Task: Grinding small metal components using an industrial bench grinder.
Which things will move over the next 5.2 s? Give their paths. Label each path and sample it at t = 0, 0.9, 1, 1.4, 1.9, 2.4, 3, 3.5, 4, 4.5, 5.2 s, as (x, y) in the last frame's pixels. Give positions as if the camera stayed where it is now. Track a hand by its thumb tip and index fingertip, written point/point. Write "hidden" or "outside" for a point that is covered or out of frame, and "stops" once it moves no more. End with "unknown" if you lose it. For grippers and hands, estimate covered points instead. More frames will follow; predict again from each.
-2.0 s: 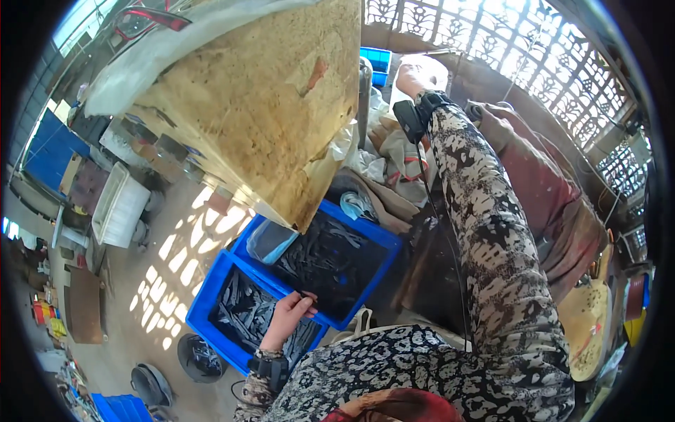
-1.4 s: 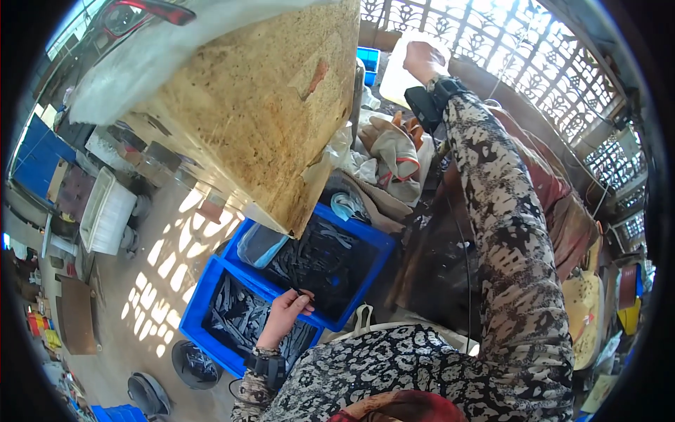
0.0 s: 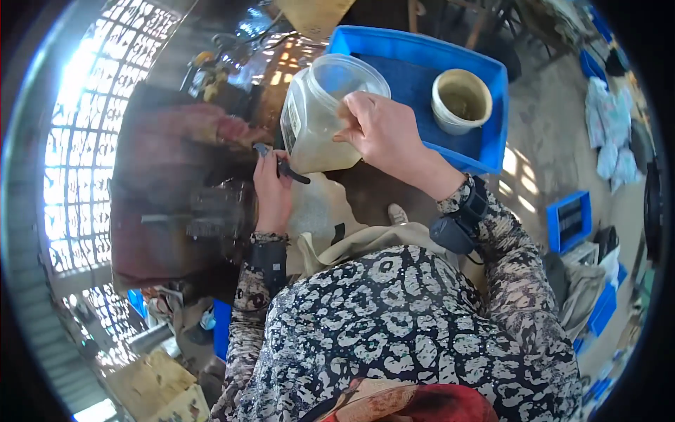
clear plastic jar: (327, 114) (375, 107) (376, 106) (373, 101) (376, 101) (367, 93) (268, 141) (330, 119) (374, 100) (375, 102) (151, 230)
flat metal blade blank: (281, 164) (299, 122) (298, 119) (295, 116) (304, 123) (295, 143) (250, 217) (283, 166) (303, 137) (322, 110) (256, 276)
left hand: (271, 153)/(283, 154) (292, 104)/(304, 113) (292, 102)/(304, 111) (287, 99)/(301, 109) (297, 108)/(309, 115) (284, 129)/(297, 133) (250, 212)/(246, 206) (279, 154)/(287, 152) (318, 103)/(322, 111) (325, 100)/(330, 112) (192, 322)/(204, 315)
right hand: (340, 132)/(352, 113) (395, 125)/(410, 116) (395, 123)/(410, 114) (395, 119)/(411, 107) (402, 111)/(416, 97) (368, 120)/(382, 101) (288, 160)/(287, 138) (357, 137)/(367, 116) (407, 111)/(415, 98) (415, 104)/(422, 94) (163, 233)/(142, 220)

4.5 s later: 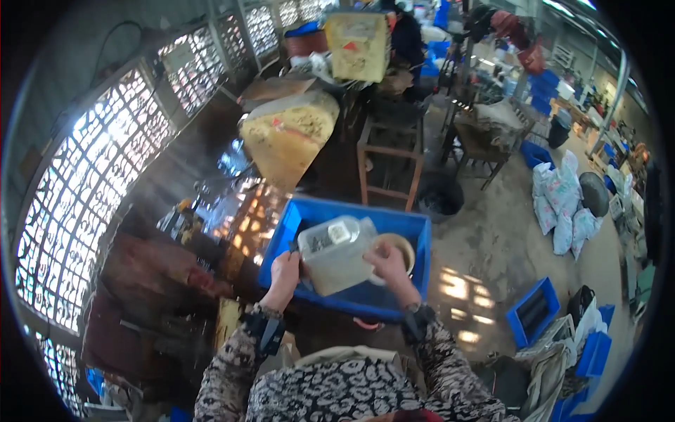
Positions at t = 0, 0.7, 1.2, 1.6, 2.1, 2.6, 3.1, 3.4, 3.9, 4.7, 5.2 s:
clear plastic jar: (337, 254) (166, 307) (68, 351) (89, 347) (97, 360) stops
flat metal blade blank: (296, 258) (232, 381) outside outside outside (151, 405) (174, 367) (184, 366) hidden hidden hidden
dark metal strip: hidden hidden hidden hidden hidden hidden (192, 364) (147, 293) (138, 299) (126, 308) (123, 309)
left hand: (300, 251)/(303, 261) (168, 401)/(180, 400) outside outside outside (160, 409)/(160, 401) (189, 371)/(190, 365) (201, 380)/(197, 370) (216, 383)/(216, 374) (214, 389)/(212, 379) (210, 389)/(210, 379)
right hand: (367, 255)/(373, 247) (175, 319)/(162, 302) (59, 349)/(51, 327) (80, 352)/(79, 343) (87, 368)/(83, 362) (174, 409)/(157, 401) (201, 365)/(190, 357) (150, 307)/(151, 291) (148, 305)/(149, 305) (143, 309)/(143, 307) (142, 309)/(143, 309)

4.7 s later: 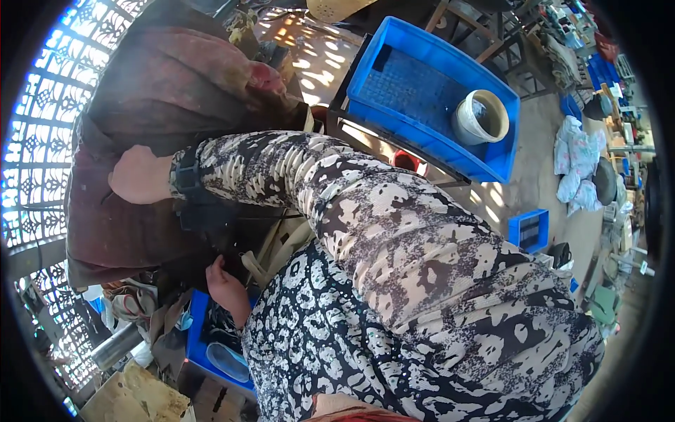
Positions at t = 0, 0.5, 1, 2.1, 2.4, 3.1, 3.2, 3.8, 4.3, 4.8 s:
flat metal blade blank: hidden hidden hidden hidden hidden hidden hidden (180, 223) (191, 210) (206, 193)
dark metal strip: (109, 194) (105, 196) (127, 170) (125, 166) (125, 167) (128, 162) (120, 163) (234, 200) (308, 233) (237, 167)
hinged metal grinding jig with rod handle: (194, 204) (194, 204) (194, 204) (194, 204) (194, 204) (194, 204) (194, 204) (213, 213) (241, 205) (241, 207)
left hand: (223, 271)/(221, 258) (218, 272)/(217, 258) (229, 255)/(226, 244) (234, 253)/(229, 244) (234, 254)/(230, 246) (233, 254)/(229, 248) (228, 254)/(225, 246) (205, 240)/(196, 229) (226, 222)/(227, 224) (219, 217)/(222, 222)
right hand: (131, 186)/(131, 183) (129, 187)/(131, 185) (134, 169)/(140, 157) (132, 167)/(138, 153) (132, 167)/(139, 154) (132, 166)/(135, 155) (126, 168)/(129, 156) (238, 213)/(226, 205) (314, 233)/(303, 231) (229, 175)/(223, 172)

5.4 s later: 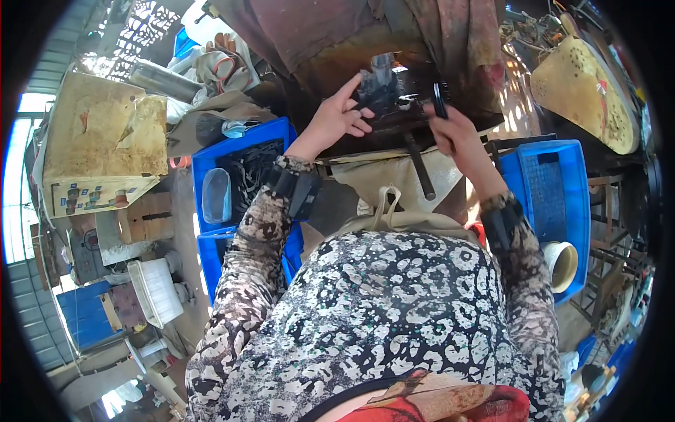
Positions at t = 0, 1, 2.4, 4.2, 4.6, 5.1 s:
dark metal strip: (439, 101) (410, 196) outside (416, 86) (420, 93) hidden
hinged metal grinding jig with rod handle: (401, 123) (401, 115) (381, 82) stops
left hand: (358, 114)/(363, 84) (353, 112)/(365, 107) (285, 179)/(286, 176) (327, 119)/(325, 114) (336, 120)/(333, 118) (330, 107)/(327, 104)
right hand: (437, 122)/(429, 113) (419, 206)/(415, 191) (439, 2)/outside (426, 113)/(426, 105) (429, 111)/(434, 108) (430, 103)/(433, 97)

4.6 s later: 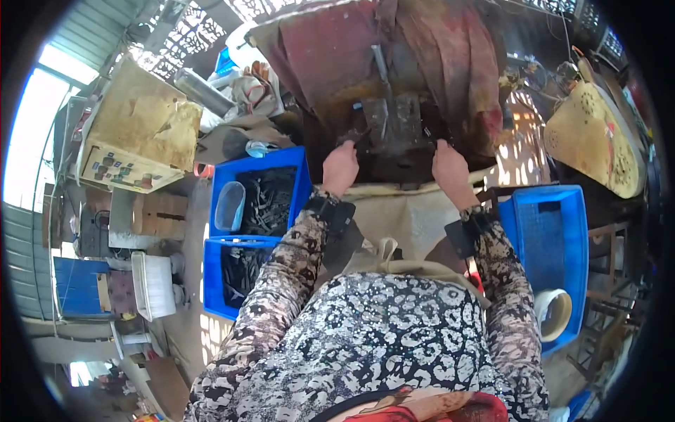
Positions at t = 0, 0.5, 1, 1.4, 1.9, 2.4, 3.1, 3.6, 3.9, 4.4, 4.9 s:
dark metal strip: (430, 135) hidden hidden hidden (431, 139) (440, 130) (444, 128) (446, 129) (446, 129) (448, 130) (443, 140)
left hand: (354, 151)/(352, 149) (351, 138)/(349, 136) (349, 145)/(346, 146) (349, 143)/(346, 142) (348, 143)/(346, 142) (359, 149)/(360, 146) (360, 150)/(364, 122) (347, 146)/(349, 130) (346, 154)/(352, 140) (356, 133)/(361, 130) (384, 143)/(389, 144)
right hand: (437, 152)/(442, 149) (439, 144)/(442, 139) (434, 144)/(437, 146) (434, 142)/(437, 143) (435, 143)/(437, 143) (442, 147)/(446, 139) (447, 143)/(449, 134) (446, 143)/(452, 133) (332, 110)/(331, 96) (450, 146)/(452, 138) (445, 155)/(449, 149)

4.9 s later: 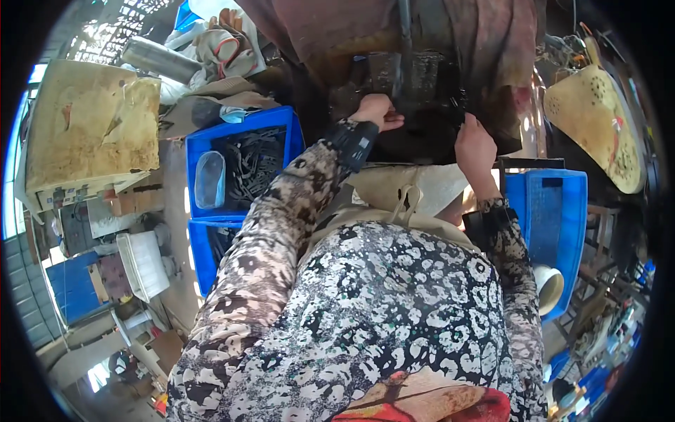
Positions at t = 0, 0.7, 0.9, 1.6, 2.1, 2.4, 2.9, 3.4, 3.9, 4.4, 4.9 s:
dark metal strip: (461, 108) (453, 99) (471, 106) outside outside outside outside outside outside outside outside
flat metal blade blank: hidden hidden hidden (365, 94) (359, 92) (370, 101) (356, 115) hidden hidden hidden hidden
left hand: (389, 102)/(394, 104) (378, 100)/(385, 100) (379, 129)/(389, 123) (362, 117)/(374, 101) (352, 122)/(365, 110) (355, 132)/(367, 119) (341, 133)/(352, 122) (340, 137)/(351, 127) (343, 136)/(353, 127) (349, 145)/(358, 137) (351, 145)/(364, 140)
right hand: (464, 125)/(467, 118) (457, 119)/(458, 109) (471, 122)/(475, 115) outside outside (410, 9)/(414, 11) (393, 1)/(404, 2) (392, 6)/(400, 5) (391, 7)/(401, 6) (394, 10)/(405, 11) (392, 12)/(406, 11)

